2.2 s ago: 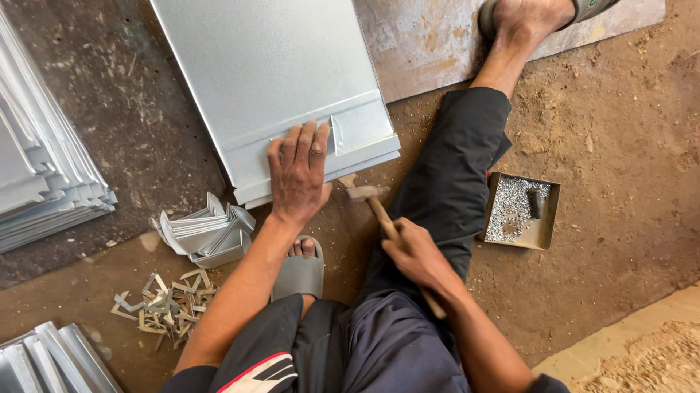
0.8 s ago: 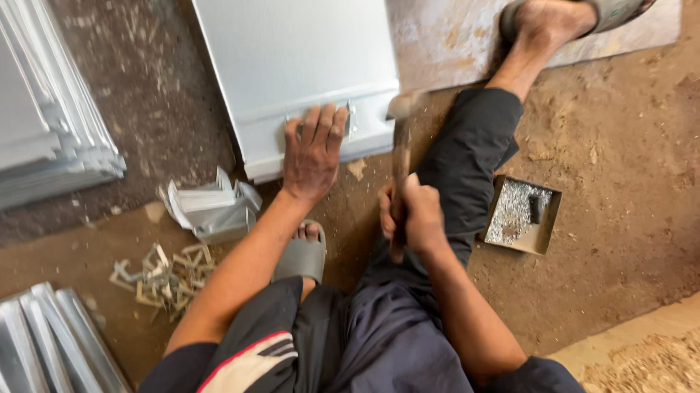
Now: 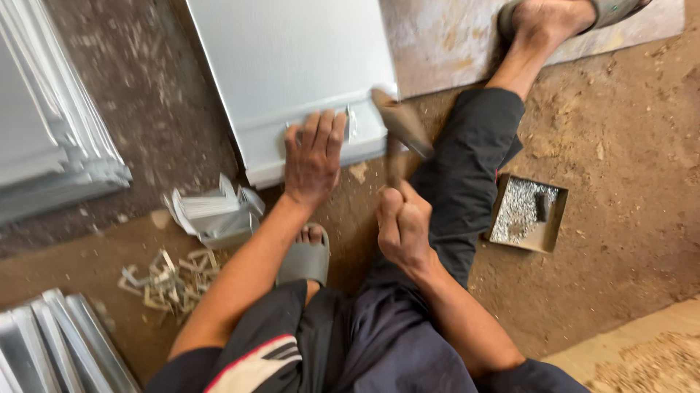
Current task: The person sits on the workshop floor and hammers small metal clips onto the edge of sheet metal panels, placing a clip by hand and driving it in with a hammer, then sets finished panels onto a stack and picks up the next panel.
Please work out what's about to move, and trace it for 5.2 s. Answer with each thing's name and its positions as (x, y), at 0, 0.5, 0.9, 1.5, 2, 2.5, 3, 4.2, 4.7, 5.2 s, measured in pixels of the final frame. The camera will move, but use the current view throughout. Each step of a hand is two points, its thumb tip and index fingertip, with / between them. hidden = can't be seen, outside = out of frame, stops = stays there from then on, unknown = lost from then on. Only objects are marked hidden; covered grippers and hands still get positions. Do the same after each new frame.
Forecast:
wooden-handled hammer: (397, 158) (382, 150) (394, 150) (372, 221) (372, 221) (372, 221) (372, 221) (388, 219) (382, 173) (375, 168)
large sheet metal panel with handle: (297, 68) (298, 63) (297, 58) (305, 62) (310, 58) (324, 54) (337, 64) (326, 56) (336, 69) (338, 65)
left hand: (328, 150)/(339, 114) (328, 148)/(338, 113) (325, 150)/(337, 113) (356, 162)/(345, 106) (358, 163)/(339, 106) (330, 159)/(321, 139) (337, 157)/(324, 132) (348, 160)/(328, 133) (359, 110)/(360, 105) (361, 112)/(362, 106)
right hand: (385, 181)/(379, 201) (385, 185)/(386, 201) (392, 175)/(391, 206) (485, 204)/(492, 194) (509, 218)/(515, 218) (443, 192)/(444, 189) (354, 156)/(355, 152) (385, 239)/(395, 236) (393, 199)/(399, 218) (389, 197)/(396, 211)

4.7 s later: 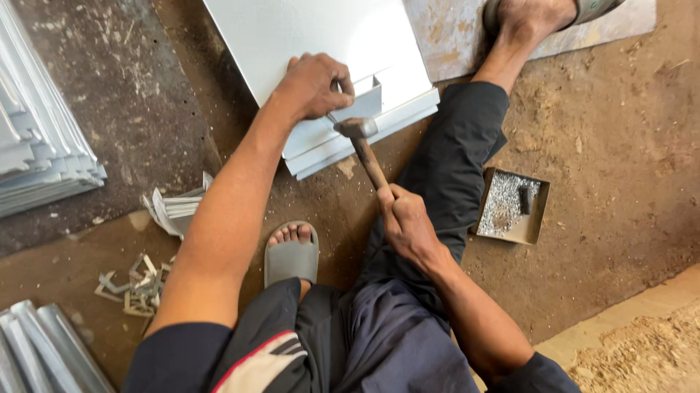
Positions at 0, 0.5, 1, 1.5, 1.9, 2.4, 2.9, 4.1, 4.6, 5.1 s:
wooden-handled hammer: (373, 167) (366, 162) (384, 175) (388, 174) (410, 200) (366, 153) (370, 212) (370, 212) (370, 212) (392, 217)
large sheet metal panel with handle: (323, 60) (325, 57) (327, 60) (326, 58) (331, 65) (322, 46) (319, 58) (315, 41) (343, 27) (319, 49)
left hand: (347, 103)/(348, 98) (349, 105)/(349, 100) (347, 106)/(347, 99) (345, 107)/(347, 100) (348, 106)/(349, 98) (345, 108)/(346, 98) (346, 105)/(344, 95) (322, 165)/(323, 138) (330, 144)/(318, 113) (329, 169)/(331, 142)
right hand: (384, 193)/(390, 213) (380, 191)/(386, 206) (397, 194)/(384, 219) (387, 191)/(386, 208) (385, 193)/(384, 212) (373, 182)/(380, 206) (394, 210)/(407, 199) (359, 182)/(360, 176) (340, 134)/(342, 123) (396, 247)/(397, 243)

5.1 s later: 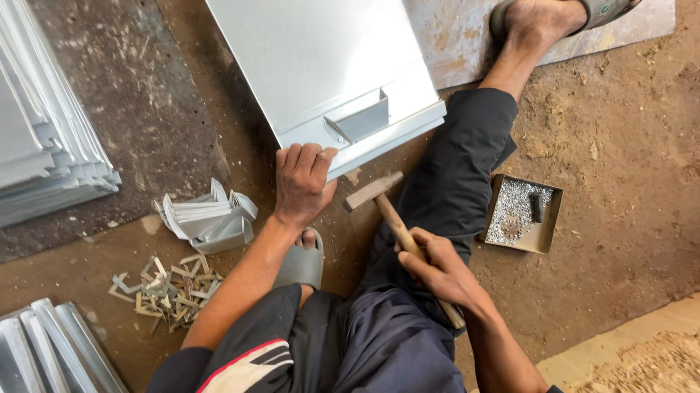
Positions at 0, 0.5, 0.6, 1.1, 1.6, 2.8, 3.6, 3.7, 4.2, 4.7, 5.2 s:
wooden-handled hammer: (396, 226) (369, 170) (365, 164) (376, 171) (362, 167) (364, 167) (362, 162) (402, 196) (372, 174) (366, 172) (356, 160)
large sheet metal panel with handle: (323, 60) (328, 66) (326, 64) (330, 69) (330, 70) (339, 66) (335, 56) (340, 68) (335, 56) (341, 64) (337, 54)
right hand: (400, 256)/(401, 252) (380, 195)/(388, 214) (377, 191)/(385, 208) (386, 200)/(388, 223) (375, 193)/(384, 211) (387, 202)/(387, 223) (379, 193)/(381, 206) (393, 200)/(391, 212) (378, 197)/(385, 207) (381, 189)/(389, 211) (377, 177)/(386, 197)

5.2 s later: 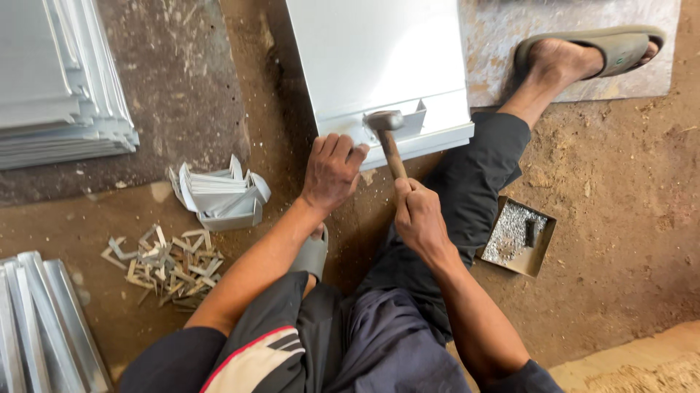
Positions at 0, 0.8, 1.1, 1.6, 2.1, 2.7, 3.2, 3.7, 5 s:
wooden-handled hammer: (394, 159) (405, 236) (398, 232) (398, 232) (398, 232) (398, 232) (398, 232) (403, 234) (415, 186)
large sheet metal panel with handle: (380, 60) (380, 73) (379, 62) (379, 70) (377, 71) (379, 76) (413, 61) (376, 75) (383, 84)
left hand: (356, 167)/(365, 149) (359, 174)/(365, 149) (359, 176)/(367, 149) (359, 175)/(365, 150) (359, 174)/(366, 149) (353, 174)/(362, 151) (376, 160)/(380, 129) (354, 179)/(366, 158) (358, 176)/(368, 157)
right hand: (398, 181)/(402, 203) (385, 247)/(400, 266) (478, 213)/(483, 205) (500, 241)/(500, 238) (516, 244)/(511, 246) (378, 203)/(375, 199) (375, 146)/(382, 134) (385, 246)/(397, 239) (413, 203)/(409, 222)

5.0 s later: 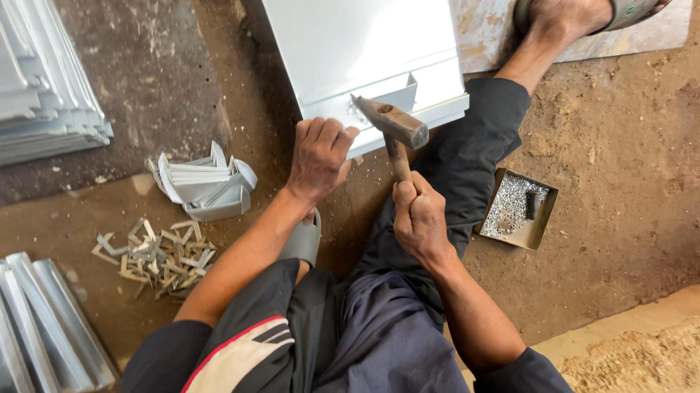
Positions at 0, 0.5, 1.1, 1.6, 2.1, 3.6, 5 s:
wooden-handled hammer: (399, 159) (389, 152) (388, 148) (400, 165) (409, 162) (434, 203) (391, 158)
large sheet metal panel with handle: (366, 49) (361, 43) (360, 38) (371, 51) (365, 35) (368, 36) (369, 30)
right hand: (403, 178)/(400, 198) (393, 174)/(400, 196) (392, 174)/(398, 190) (398, 175)/(399, 186) (410, 176)/(399, 198) (402, 184)/(398, 195) (392, 165)/(394, 181)

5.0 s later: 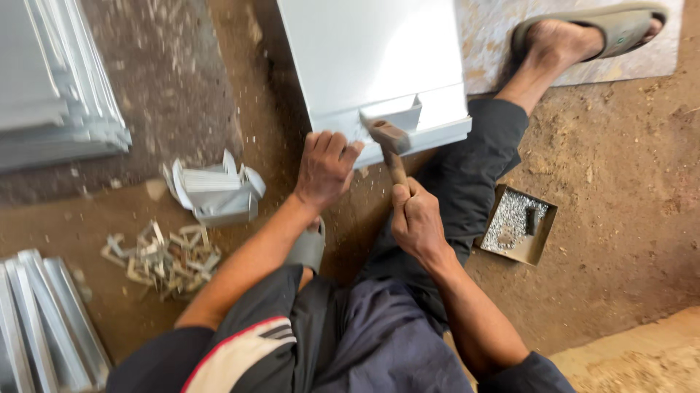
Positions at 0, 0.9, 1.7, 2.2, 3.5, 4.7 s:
wooden-handled hammer: (396, 169) (379, 214) (375, 190) (370, 179) (378, 198) (384, 206)
large sheet metal panel with handle: (374, 55) (359, 50) outside outside outside hidden
left hand: (348, 164)/(359, 144) (407, 153)/(417, 106) outside outside outside unknown
right hand: (396, 179)/(397, 195) (367, 219)/(379, 235) (371, 202)/(374, 212) (365, 194)/(370, 201) (371, 216)/(379, 229) (394, 178)/(390, 169)

